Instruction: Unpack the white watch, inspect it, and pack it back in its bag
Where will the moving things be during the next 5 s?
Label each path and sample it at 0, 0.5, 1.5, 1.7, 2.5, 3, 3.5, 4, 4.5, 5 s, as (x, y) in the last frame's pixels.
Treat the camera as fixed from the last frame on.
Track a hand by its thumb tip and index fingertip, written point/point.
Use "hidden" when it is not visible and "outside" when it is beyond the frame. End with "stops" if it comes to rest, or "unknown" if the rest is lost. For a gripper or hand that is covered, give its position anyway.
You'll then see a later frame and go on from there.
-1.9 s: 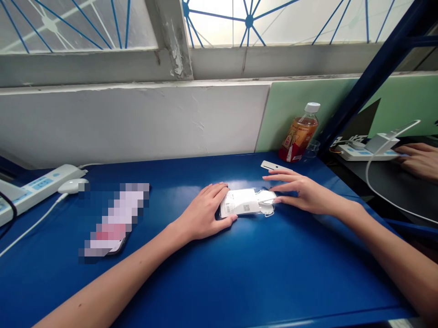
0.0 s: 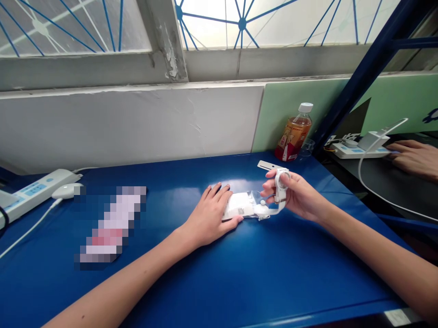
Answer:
white wristwatch: (281, 186) (259, 184) (241, 185) (240, 183) (243, 178) (245, 180) (245, 180) (243, 181) (244, 183) (245, 184)
clear plastic bag with white label and round tag: (240, 206) (245, 207) (231, 193) stops
left hand: (241, 218)/(234, 196) (249, 216)/(251, 198) (248, 193)/(261, 202) (247, 190)/(260, 198) (236, 184)/(261, 198) (228, 179)/(263, 201) (234, 180)/(263, 199) (246, 191)/(258, 198) (249, 196)/(261, 200) (254, 200)/(264, 204)
right hand: (278, 175)/(265, 179) (258, 165)/(241, 165) (246, 159)/(225, 169) (245, 160)/(225, 164) (253, 151)/(230, 159) (258, 146)/(230, 161) (261, 145)/(231, 164) (248, 158)/(234, 161) (246, 155)/(232, 157) (242, 165)/(230, 162)

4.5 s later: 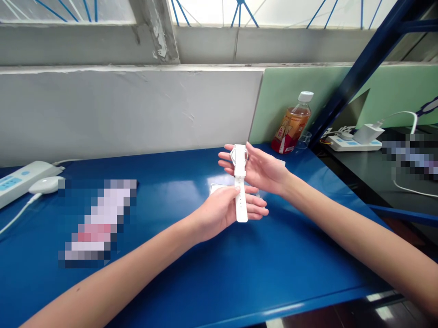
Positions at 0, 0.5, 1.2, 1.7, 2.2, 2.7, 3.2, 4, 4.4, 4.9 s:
white wristwatch: (240, 176) (242, 176) (241, 174) (244, 174) (245, 176) (245, 176) (246, 174) (239, 170) (259, 178) (259, 188)
clear plastic bag with white label and round tag: (224, 187) (224, 187) (224, 187) (224, 187) (224, 187) (224, 187) (224, 187) (224, 187) (238, 200) (231, 196)
left hand: (245, 189)/(258, 192) (251, 192)/(261, 197) (241, 186)/(256, 191) (247, 194)/(258, 192) (248, 196)/(259, 193) (249, 198)/(260, 195) (253, 197)/(258, 191) (243, 176)/(249, 191) (243, 201)/(242, 185) (235, 210)/(233, 190)
right hand: (243, 146)/(228, 148) (239, 157)/(226, 153) (248, 143)/(226, 154) (256, 135)/(229, 154) (257, 136)/(228, 157) (253, 139)/(226, 155) (249, 147)/(230, 150) (236, 161)/(226, 160) (261, 173)/(254, 166) (260, 182)/(262, 184)

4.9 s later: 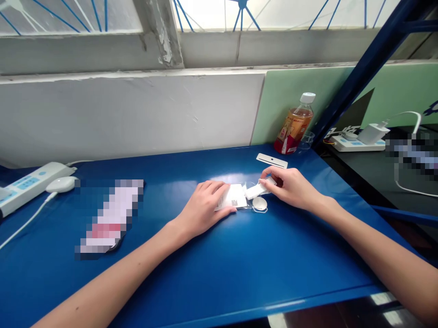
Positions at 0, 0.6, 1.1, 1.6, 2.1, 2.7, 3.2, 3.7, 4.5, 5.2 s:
white wristwatch: (261, 188) (256, 193) (250, 194) (250, 193) (248, 194) hidden hidden hidden hidden hidden
right hand: (262, 182)/(264, 184) (258, 185)/(257, 180) (258, 197)/(252, 197) (264, 196)/(257, 192) (260, 199)/(246, 197) (254, 206)/(243, 200) (260, 190)/(249, 185) (257, 188)/(248, 187) (250, 205)/(238, 190) (251, 205)/(239, 191)

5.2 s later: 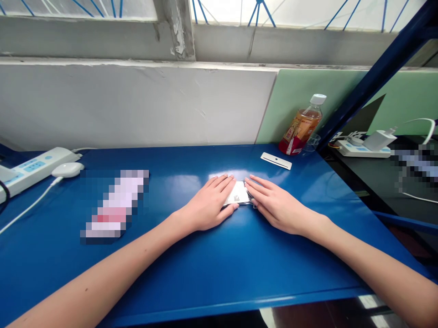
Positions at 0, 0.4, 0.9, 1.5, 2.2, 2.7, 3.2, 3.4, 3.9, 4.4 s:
white wristwatch: hidden hidden hidden hidden (257, 180) (247, 199) (244, 193) stops
clear plastic bag with white label and round tag: (238, 193) (238, 193) (238, 193) (241, 194) (252, 186) (248, 205) (244, 197) stops
left hand: (238, 206)/(237, 182) (238, 205)/(238, 182) (238, 205)/(239, 183) (237, 205)/(244, 187) (226, 187)/(226, 192) (242, 222)/(243, 184) (239, 210)/(237, 183) (242, 216)/(236, 177) stops
right hand: (254, 202)/(243, 188) (249, 204)/(241, 188) (247, 205)/(239, 187) (258, 193)/(245, 188) (271, 170)/(267, 175) (254, 184)/(249, 183) (255, 217)/(247, 175) stops

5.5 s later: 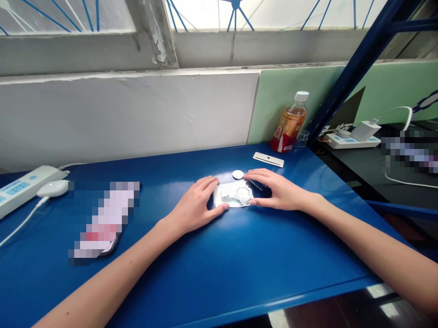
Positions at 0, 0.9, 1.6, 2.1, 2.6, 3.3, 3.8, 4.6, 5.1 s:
left hand: (228, 206)/(223, 183) (228, 213)/(221, 181) (226, 206)/(220, 187) (222, 205)/(219, 170) (224, 207)/(219, 183) (225, 208)/(221, 181) (227, 208)/(220, 181) (227, 208)/(223, 183) (225, 208)/(222, 186)
right hand: (251, 204)/(242, 178) (254, 208)/(243, 178) (254, 206)/(242, 186) (251, 183)/(247, 176) (250, 205)/(240, 178) (249, 209)/(242, 176) (247, 204)/(242, 177) (251, 190)/(236, 182) (257, 188)/(238, 181)

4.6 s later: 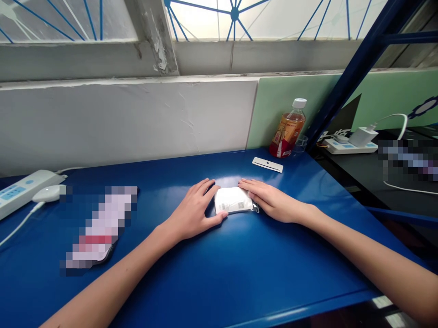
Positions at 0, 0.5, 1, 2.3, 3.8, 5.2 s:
white wristwatch: hidden hidden hidden (249, 196) (256, 194) (284, 180)
right hand: (250, 197)/(235, 188) (256, 194)/(237, 187) (252, 195)/(247, 192) (253, 202)/(249, 196) (253, 203)/(244, 192) (287, 161)/(275, 161)

